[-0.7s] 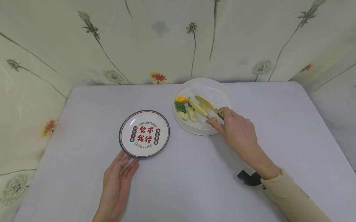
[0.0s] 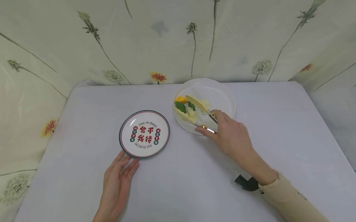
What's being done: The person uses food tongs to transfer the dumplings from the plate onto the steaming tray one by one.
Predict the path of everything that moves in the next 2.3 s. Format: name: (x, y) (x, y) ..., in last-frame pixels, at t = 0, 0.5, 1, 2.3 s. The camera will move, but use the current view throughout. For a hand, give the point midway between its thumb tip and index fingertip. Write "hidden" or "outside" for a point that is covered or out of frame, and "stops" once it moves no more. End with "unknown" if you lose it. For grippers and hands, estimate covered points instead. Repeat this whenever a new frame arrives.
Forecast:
metal food tongs with yellow tips: (201, 117) (189, 127) (175, 141) (172, 147)
right hand: (212, 123) (201, 132) (188, 145) (184, 150)

